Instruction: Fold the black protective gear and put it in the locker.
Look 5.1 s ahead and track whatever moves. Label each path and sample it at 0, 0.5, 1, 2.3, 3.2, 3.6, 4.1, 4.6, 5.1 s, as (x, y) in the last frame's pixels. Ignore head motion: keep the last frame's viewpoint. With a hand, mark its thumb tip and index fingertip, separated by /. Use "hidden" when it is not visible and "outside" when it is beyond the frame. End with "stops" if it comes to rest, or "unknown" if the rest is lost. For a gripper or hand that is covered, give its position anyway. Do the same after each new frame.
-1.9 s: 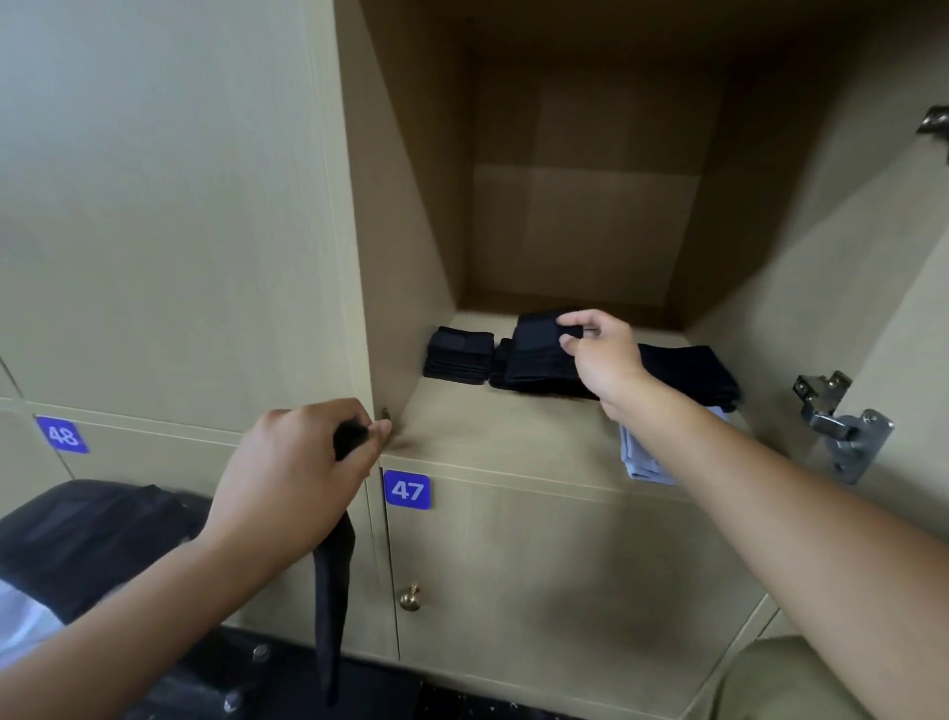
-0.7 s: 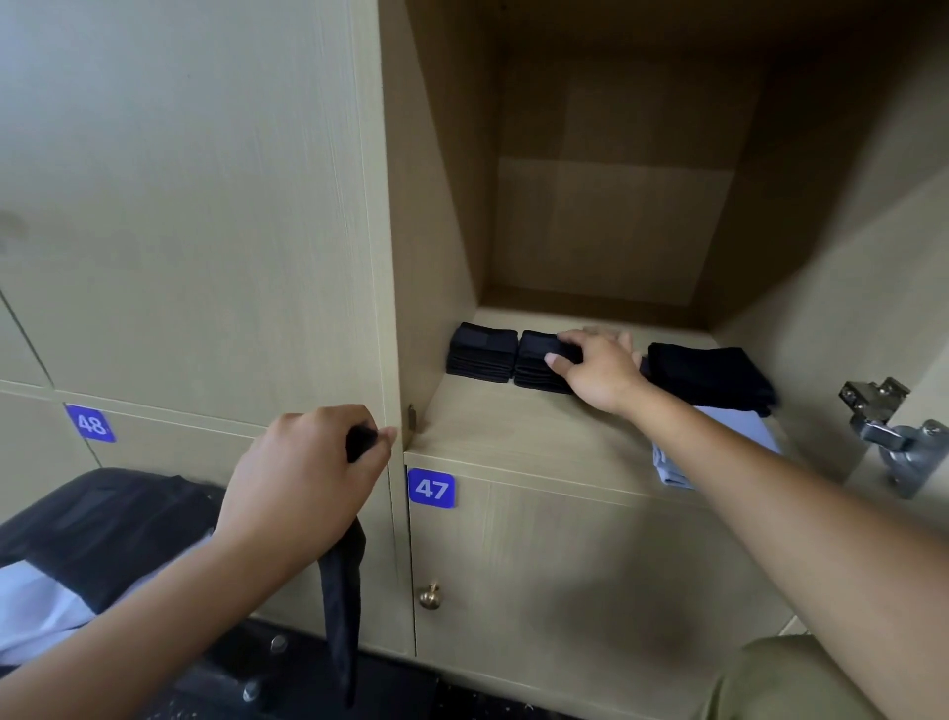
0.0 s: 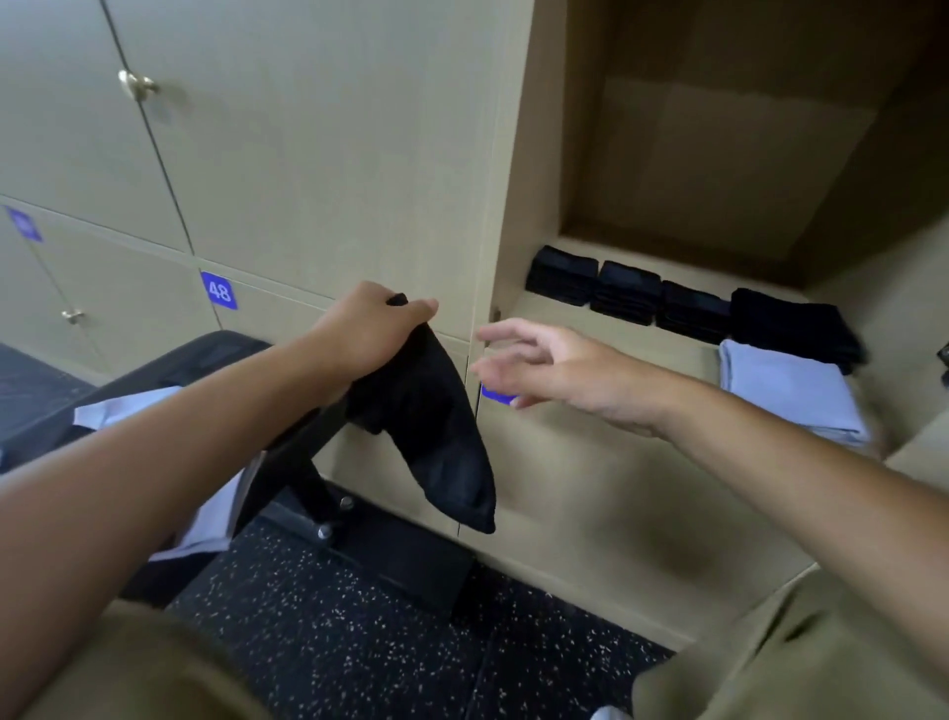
black sleeve with grey patch: (430, 416) (443, 404) (471, 419) (450, 391) (491, 385) (494, 370) (508, 356) (495, 370) (515, 369)
left hand: (435, 299)/(409, 334) (424, 297)/(388, 339) (418, 421)/(420, 358) (418, 329)/(418, 341) (476, 333)/(476, 319) (464, 290)/(489, 277) (497, 336)/(486, 322) (489, 386)/(457, 354) (491, 355)/(476, 360)
right hand: (477, 375)/(471, 340) (487, 388)/(505, 414) (510, 389)/(515, 393) (490, 342)/(493, 357) (500, 332)/(506, 345) (500, 352)/(504, 325) (538, 345)/(521, 320) (512, 342)/(502, 327) (527, 322)/(523, 324)

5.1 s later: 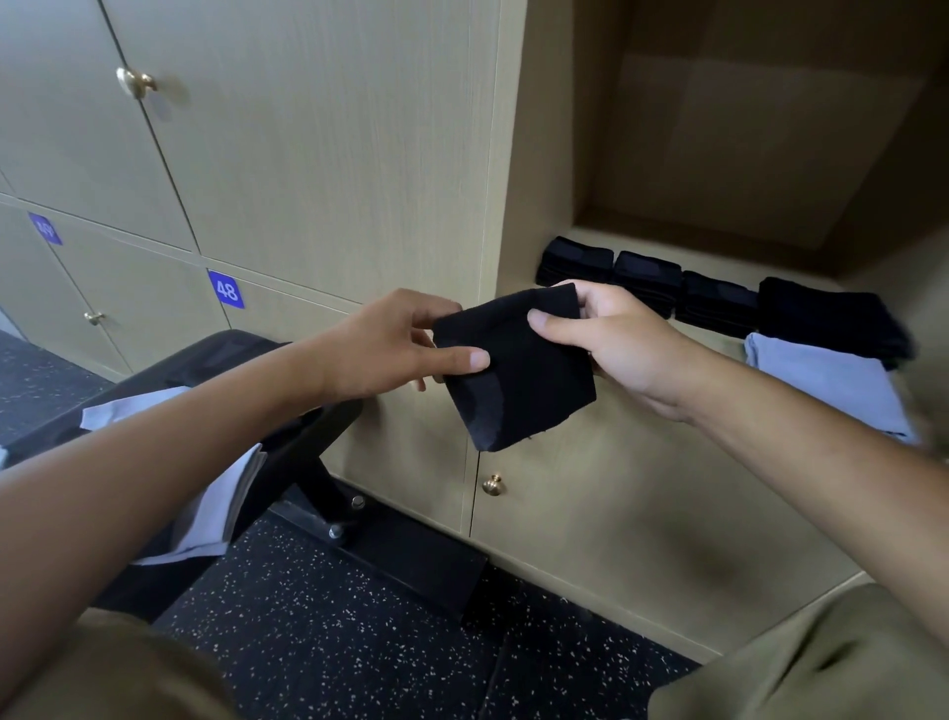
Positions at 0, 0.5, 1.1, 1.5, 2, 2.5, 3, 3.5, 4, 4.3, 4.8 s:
black sleeve with grey patch: (516, 368) (596, 322) (711, 276) (719, 288) (719, 271) (833, 230) (841, 243) (822, 271) (799, 293) (799, 291) (812, 294)
left hand: (489, 353)/(475, 358) (515, 327)/(490, 298) (578, 323)/(586, 287) (613, 347)/(605, 278) (615, 347)/(614, 291) (641, 362)/(648, 333) (649, 371)/(657, 342) (634, 369)/(647, 347) (627, 373)/(638, 350) (605, 381)/(615, 357) (516, 388)/(515, 382)
right hand: (529, 318)/(525, 320) (579, 308)/(569, 312) (651, 288)/(649, 270) (655, 302)/(660, 303) (739, 295)/(760, 252) (877, 229)/(840, 205) (869, 245)/(857, 216) (852, 279)/(849, 258) (766, 272)/(786, 270) (765, 272)/(781, 279) (661, 298)/(656, 297)

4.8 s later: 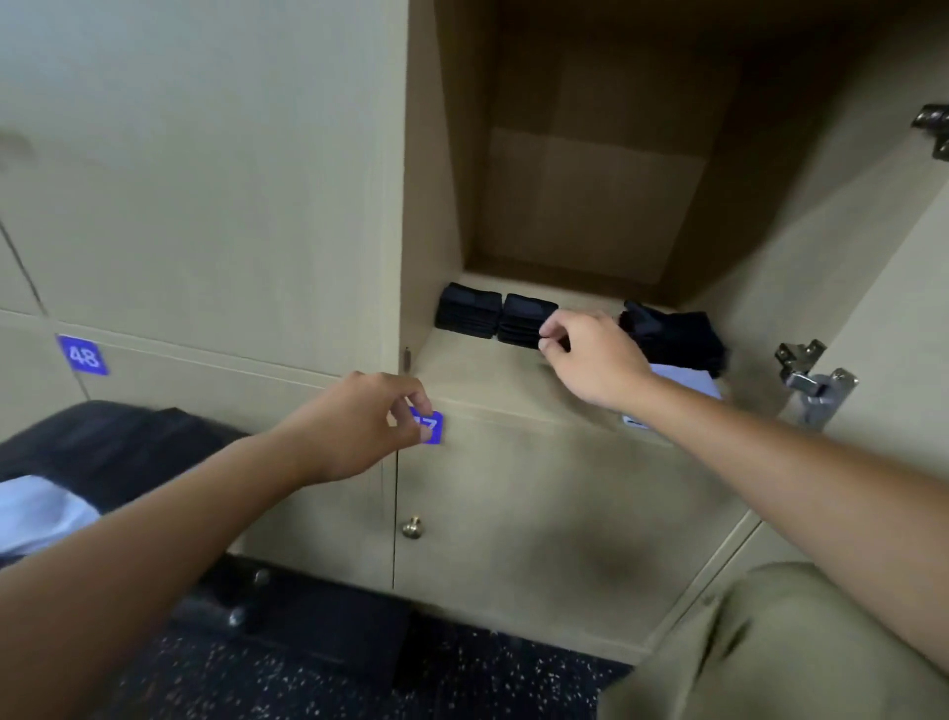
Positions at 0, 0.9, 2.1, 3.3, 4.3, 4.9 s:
black elastic sleeve: hidden (146, 457) (198, 395) (357, 392) (400, 391) (449, 388)
left hand: (428, 428)/(426, 422) (140, 435)/(128, 419) (180, 389)/(160, 370) (363, 371)/(336, 394) (365, 334)/(394, 369) (427, 352)/(409, 323)
right hand: (545, 334)/(542, 333) (297, 448)/(298, 436) (268, 387)/(262, 421) (367, 385)/(358, 366) (405, 381)/(409, 355) (454, 344)/(454, 310)

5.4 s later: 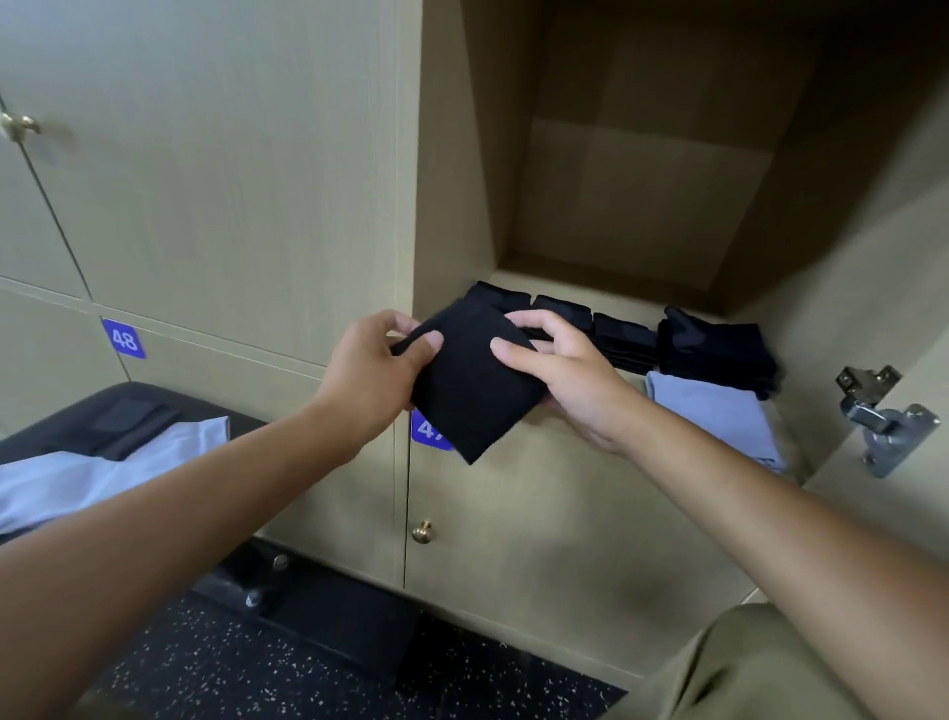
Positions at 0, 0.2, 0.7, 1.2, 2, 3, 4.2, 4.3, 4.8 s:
black elastic sleeve: (472, 380) (473, 354) (507, 367) (500, 363) (530, 372) (713, 272) (713, 331) (713, 332) (697, 345)
left hand: (433, 330)/(427, 345) (418, 319)/(428, 341) (480, 366)/(493, 349) (469, 355)/(485, 328) (509, 391)/(509, 333) (518, 426)/(524, 396) (509, 434)/(515, 404) stops
right hand: (490, 342)/(497, 319) (511, 349)/(511, 336) (524, 334)/(526, 346) (547, 337)/(563, 332) (537, 371)/(537, 320) (720, 267)/(721, 241) (736, 333)/(739, 314) (733, 334)/(740, 313) (670, 311)/(699, 310)

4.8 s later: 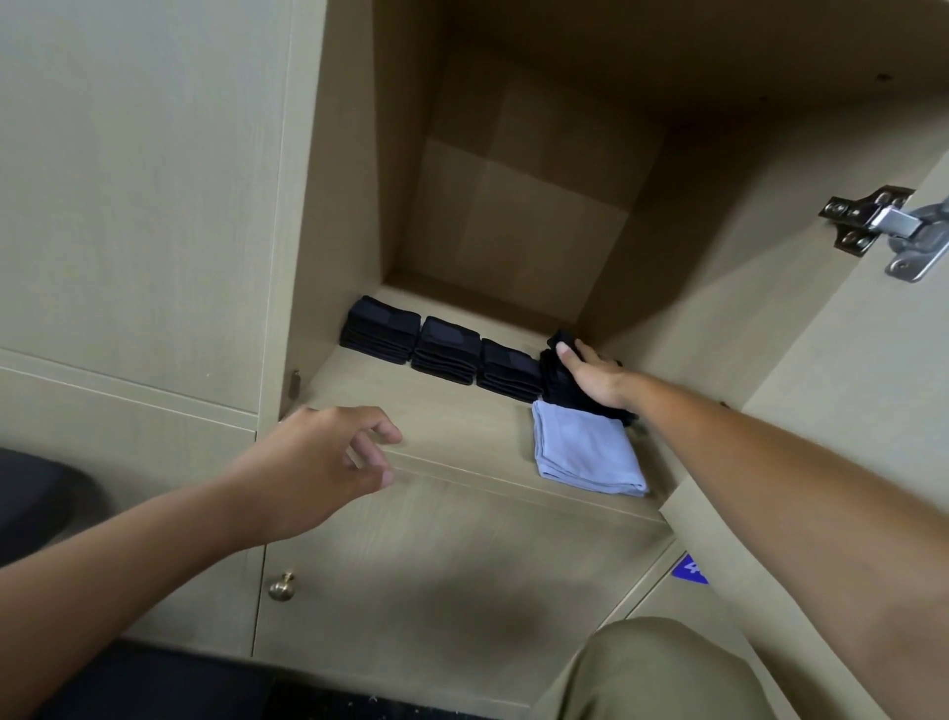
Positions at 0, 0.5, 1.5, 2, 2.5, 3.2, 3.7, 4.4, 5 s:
black sleeve with grey patch: hidden hidden outside outside outside outside (5, 572) (73, 580) (148, 501)
left hand: (394, 470)/(404, 441) (350, 471)/(364, 451) outside outside outside outside outside outside (127, 450)/(81, 438)
right hand: (555, 341)/(577, 342) (544, 335)/(550, 331) (176, 489)/(176, 477) outside outside outside (149, 403)/(134, 405) (219, 485)/(241, 480) (200, 455)/(203, 440)

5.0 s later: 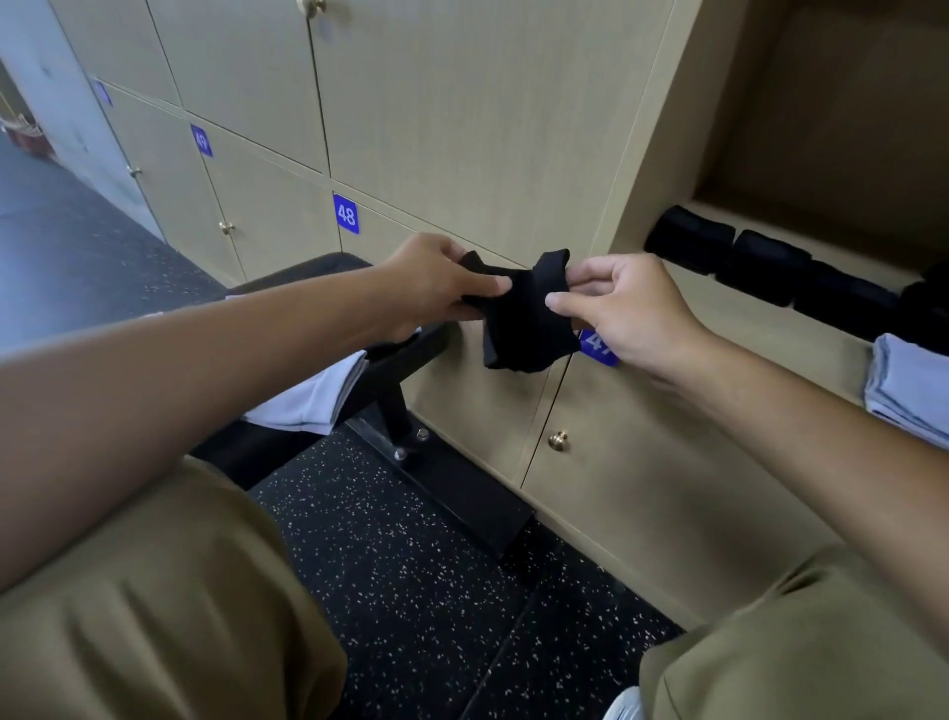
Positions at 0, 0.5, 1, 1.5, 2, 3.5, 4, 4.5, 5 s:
black sleeve with grey patch: (523, 316) (542, 316) (543, 307) (557, 298) (571, 284) (690, 230) (642, 273) (642, 280) (748, 277)
left hand: (508, 288)/(484, 277) (526, 217)/(531, 269) (556, 250)/(532, 266) (560, 234)/(536, 278) (543, 249)/(519, 272) (653, 286)/(645, 222) (581, 235)/(548, 224) (578, 255)/(603, 238) (680, 295)/(690, 263)
right hand: (549, 300)/(558, 286) (558, 297)/(560, 282) (574, 283)/(563, 268) (580, 285)/(574, 259) (615, 278)/(603, 251) (729, 243)/(719, 226) (680, 273)/(658, 248) (682, 257)/(738, 236) (772, 262)/(767, 235)

